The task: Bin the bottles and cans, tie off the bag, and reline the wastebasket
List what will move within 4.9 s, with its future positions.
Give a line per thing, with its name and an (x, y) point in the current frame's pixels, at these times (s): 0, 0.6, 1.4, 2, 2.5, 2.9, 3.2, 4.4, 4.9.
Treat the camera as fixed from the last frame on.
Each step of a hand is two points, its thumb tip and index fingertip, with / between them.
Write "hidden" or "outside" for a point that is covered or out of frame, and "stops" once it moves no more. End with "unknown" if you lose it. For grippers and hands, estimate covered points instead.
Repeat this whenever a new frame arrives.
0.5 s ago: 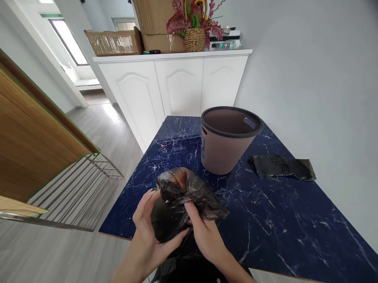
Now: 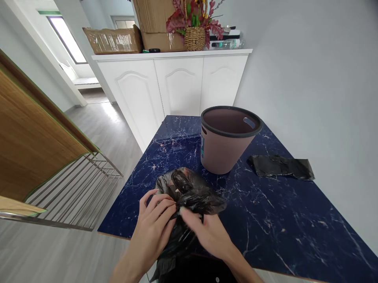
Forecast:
filled black trash bag: (184, 208) (186, 211) (182, 215) (182, 218) (183, 222) (184, 221) (186, 221) (186, 223) (312, 236)
left hand: (171, 213)/(180, 213) (175, 215)/(180, 217) (179, 209)/(180, 202) (186, 218)/(183, 225) (181, 193)/(183, 182) (171, 185)/(168, 198) (161, 189)/(157, 199) (143, 202)/(149, 205) (149, 193)/(151, 199)
right hand: (180, 209)/(178, 195) (190, 208)/(183, 215) (201, 205)/(187, 199) (197, 195)/(192, 173) (198, 202)/(193, 181) (208, 220)/(192, 205) (235, 225)/(216, 219) (200, 216)/(196, 218) (339, 229)/(343, 227)

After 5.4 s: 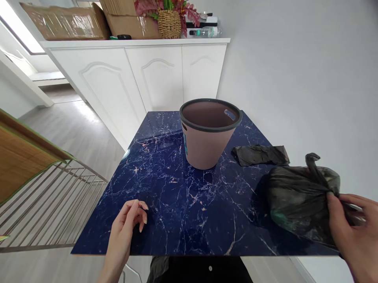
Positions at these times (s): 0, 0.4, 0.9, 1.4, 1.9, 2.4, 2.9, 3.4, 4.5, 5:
filled black trash bag: (302, 203) (295, 198) (302, 201) stops
empty black bin liner: (260, 155) (260, 155) (260, 155) (260, 155) (260, 155) (260, 155) (260, 155) (260, 155) (256, 153) (236, 170)
left hand: (140, 202)/(145, 208) (145, 202)/(149, 208) (153, 203)/(154, 210) (154, 205)/(154, 211) (157, 208)/(156, 214) unknown
right hand: (327, 195)/(335, 199) (311, 193)/(318, 191) (251, 213)/(247, 210) (225, 211)/(221, 211) (219, 208)/(215, 207) (214, 197)/(212, 199) (216, 202)/(214, 202) (218, 203)/(214, 203) (229, 162)/(233, 156) (216, 199)/(217, 187)

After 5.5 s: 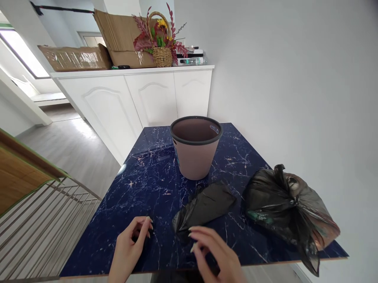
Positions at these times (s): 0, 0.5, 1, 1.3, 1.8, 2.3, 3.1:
empty black bin liner: (205, 206) (205, 211) (212, 221) (217, 228) hidden hidden (195, 259)
left hand: (151, 220)/(151, 226) (150, 221)/(151, 226) (151, 222)/(151, 226) (152, 221)/(152, 226) (154, 223)/(153, 227) (167, 255)/(189, 236) (164, 241)/(161, 242)
right hand: (197, 247)/(186, 238) (211, 231)/(200, 222) unknown

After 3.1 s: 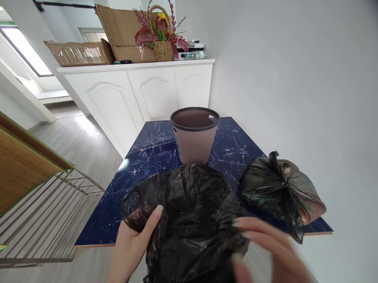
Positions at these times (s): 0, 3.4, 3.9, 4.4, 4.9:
empty black bin liner: (189, 220) (203, 106) (193, 129) (190, 129) (188, 124)
left hand: (163, 208)/(161, 214) (149, 85)/(158, 77) (165, 122)/(159, 105) (169, 119)/(166, 108) (164, 108)/(163, 110)

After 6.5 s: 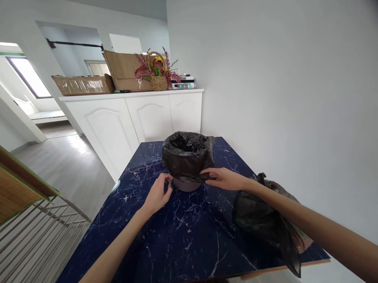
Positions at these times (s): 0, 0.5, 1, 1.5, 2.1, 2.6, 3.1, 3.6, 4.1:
empty black bin liner: (188, 156) (185, 158) (211, 149) (235, 148) (241, 148) (244, 150) stops
mauve plastic wastebasket: (188, 171) (186, 169) (209, 159) (234, 158) (238, 158) (241, 160) stops
left hand: (170, 185)/(172, 180) (159, 192)/(159, 189) (157, 192)/(159, 191) (158, 192)/(160, 192) (158, 194)/(160, 194) (163, 228)/(162, 209) (162, 231)/(160, 211) stops
right hand: (207, 181)/(201, 176) (199, 159)/(192, 152) (206, 153)/(222, 156) (234, 153)/(245, 133) (240, 170)/(266, 154) (205, 228)/(203, 210) (204, 229)/(199, 217) (206, 228)/(200, 220) (207, 229)/(201, 220)

